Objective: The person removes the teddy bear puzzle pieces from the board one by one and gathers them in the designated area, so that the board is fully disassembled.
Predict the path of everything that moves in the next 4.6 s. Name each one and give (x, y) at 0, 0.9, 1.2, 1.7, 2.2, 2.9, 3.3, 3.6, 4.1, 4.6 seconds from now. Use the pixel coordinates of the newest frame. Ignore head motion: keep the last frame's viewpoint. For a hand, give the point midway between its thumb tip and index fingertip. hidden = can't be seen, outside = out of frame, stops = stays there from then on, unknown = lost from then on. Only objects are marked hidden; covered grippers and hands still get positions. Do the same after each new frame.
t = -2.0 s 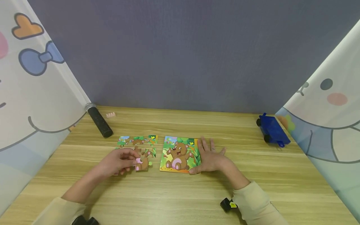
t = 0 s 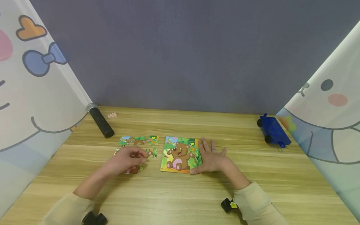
green leafy corner puzzle piece: (193, 164) (193, 164) (193, 164) (193, 164) (193, 164) (193, 164) (191, 161) (188, 159) (176, 160) (166, 162)
left hand: (144, 163) (180, 167) (184, 165) (191, 163) (191, 165) (191, 162) (189, 158) (185, 156) (173, 156) (161, 158)

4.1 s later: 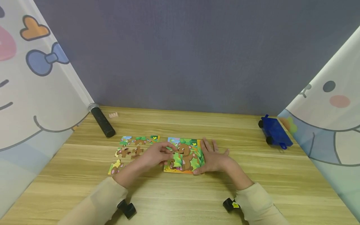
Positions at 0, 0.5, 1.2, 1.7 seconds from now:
green leafy corner puzzle piece: (177, 161) (167, 162) (156, 166) (153, 167)
left hand: (174, 157) (162, 158) (152, 163) (148, 164)

